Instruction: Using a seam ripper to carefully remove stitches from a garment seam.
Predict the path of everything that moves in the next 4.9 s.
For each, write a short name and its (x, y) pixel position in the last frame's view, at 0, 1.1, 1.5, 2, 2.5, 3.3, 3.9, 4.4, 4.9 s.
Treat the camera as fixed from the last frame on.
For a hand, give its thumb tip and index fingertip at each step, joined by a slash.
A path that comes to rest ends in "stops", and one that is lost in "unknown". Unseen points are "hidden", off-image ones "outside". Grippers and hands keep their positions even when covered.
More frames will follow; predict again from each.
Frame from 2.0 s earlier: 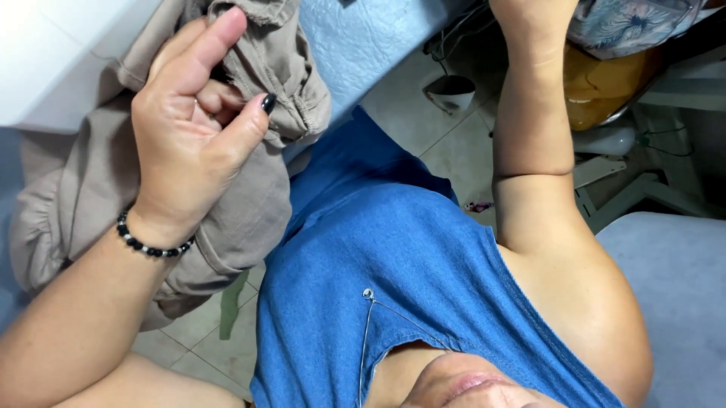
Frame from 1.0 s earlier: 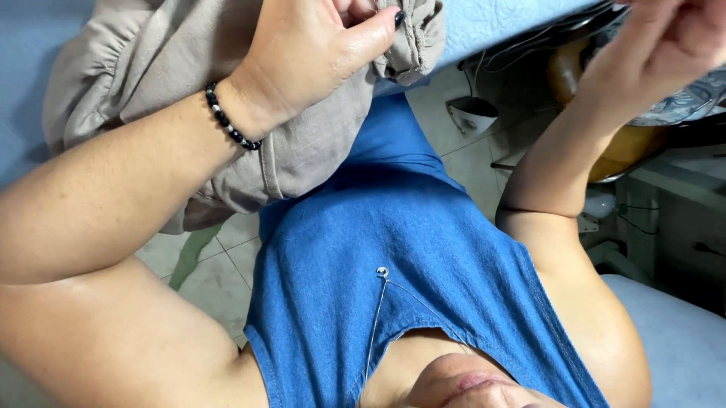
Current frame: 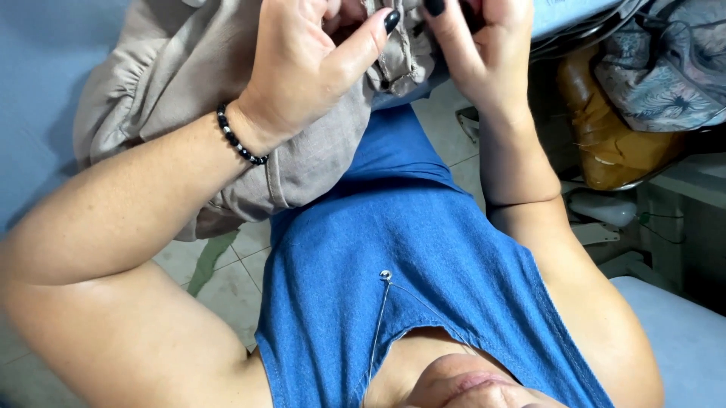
grey-beige garment: (250, 96) (255, 96) (254, 97) (245, 96) (231, 110) stops
left hand: (392, 15)/(359, 36) (407, 39)/(392, 24) (412, 15)/outside (398, 9)/(398, 3) (401, 8)/(351, 42) (404, 12)/(367, 49) (405, 12)/(363, 47) (403, 10)/(367, 39) (403, 11)/(358, 44)
right hand: (428, 6)/(445, 12) (455, 6)/(446, 20) (449, 6)/(439, 4) (432, 4)/(429, 7) (445, 25)/(439, 19) (451, 5)/(444, 7) (442, 9)/(436, 5) (443, 8)/(437, 5) (440, 11)/(432, 10)

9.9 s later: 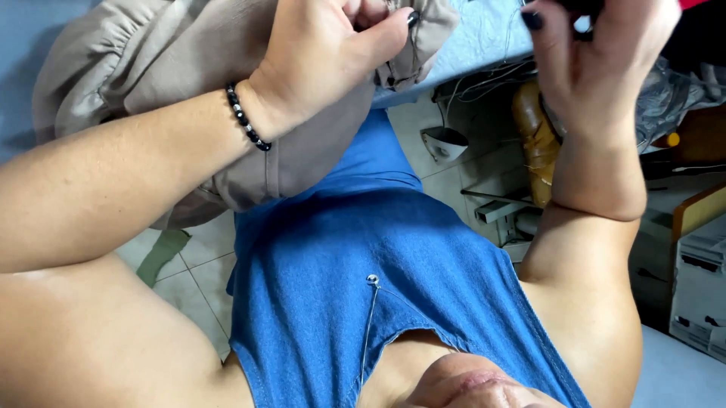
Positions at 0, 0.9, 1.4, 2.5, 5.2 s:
grey-beige garment: (227, 85) (224, 84) (225, 84) (225, 84) (249, 81)
left hand: (407, 14)/(364, 42) (415, 17)/(370, 38) (415, 18)/(372, 40) (413, 18)/(374, 40) (408, 29)/(376, 27)

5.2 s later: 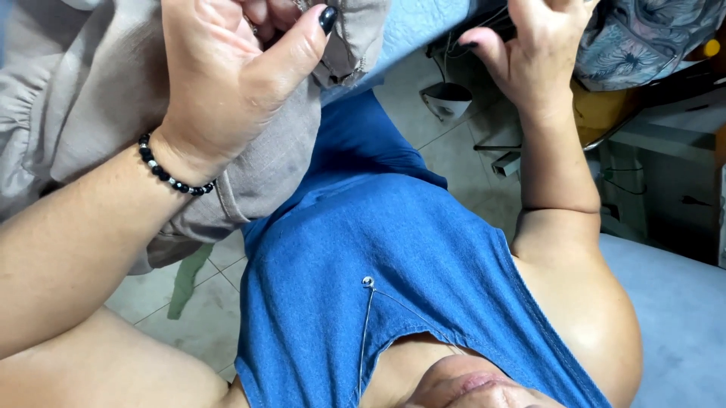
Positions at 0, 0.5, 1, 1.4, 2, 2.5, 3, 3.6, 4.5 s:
grey-beige garment: (153, 113) (144, 109) (156, 114) (141, 122) (148, 119) (163, 105) stops
small seam ripper: hidden hidden hidden (466, 3) hidden hidden outside outside outside
left hand: (324, 6)/(280, 16) (318, 11)/(286, 8) (319, 7)/(292, 14) outside/(300, 8) outside outside outside outside/(291, 28) outside

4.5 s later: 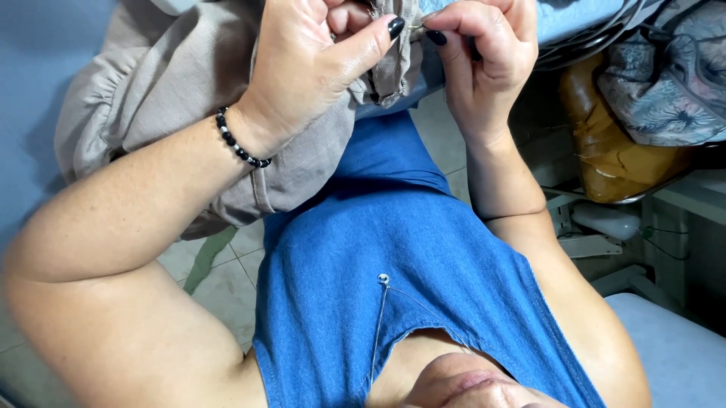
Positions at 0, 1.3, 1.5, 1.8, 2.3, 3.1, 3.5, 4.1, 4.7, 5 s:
left hand: (397, 23)/(388, 9) (390, 30)/(385, 21) (403, 31)/outside (392, 31)/outside (393, 26)/outside (396, 28)/(387, 0) (394, 30)/outside (394, 31)/outside (402, 33)/(394, 11) (391, 30)/outside

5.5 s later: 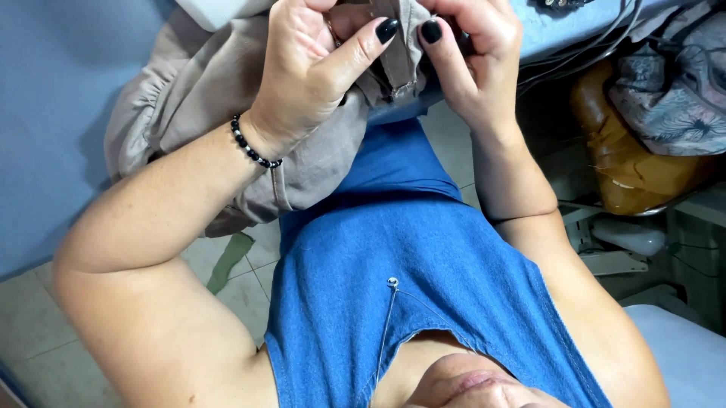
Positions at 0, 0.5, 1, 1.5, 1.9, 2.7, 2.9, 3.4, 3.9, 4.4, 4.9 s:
grey-beige garment: (250, 107) (248, 109) (251, 106) (250, 104) (252, 105) (240, 106) (239, 109) (240, 116) stops
small seam ripper: hidden hidden hidden hidden hidden hidden (435, 24) (430, 41) (424, 41) stops
left hand: (397, 25)/outside (392, 31)/outside (401, 47)/(399, 7) (405, 50)/(401, 17) (398, 44)/(405, 23) (395, 40)/(409, 10) (395, 36)/(409, 10) (405, 46)/(412, 19) (405, 48)/(406, 35) (407, 48)/(415, 25) (405, 48)/(415, 25)
right hand: (435, 24)/(417, 9) (443, 13)/(440, 15) (445, 14)/(442, 17) (444, 17)/(444, 18) (437, 13)/(438, 15) (409, 34)/(412, 37) (452, 25)/(437, 20) (451, 31)/(440, 34) (447, 27)/(437, 30) (445, 25)/(433, 30) (447, 31)/(437, 38)

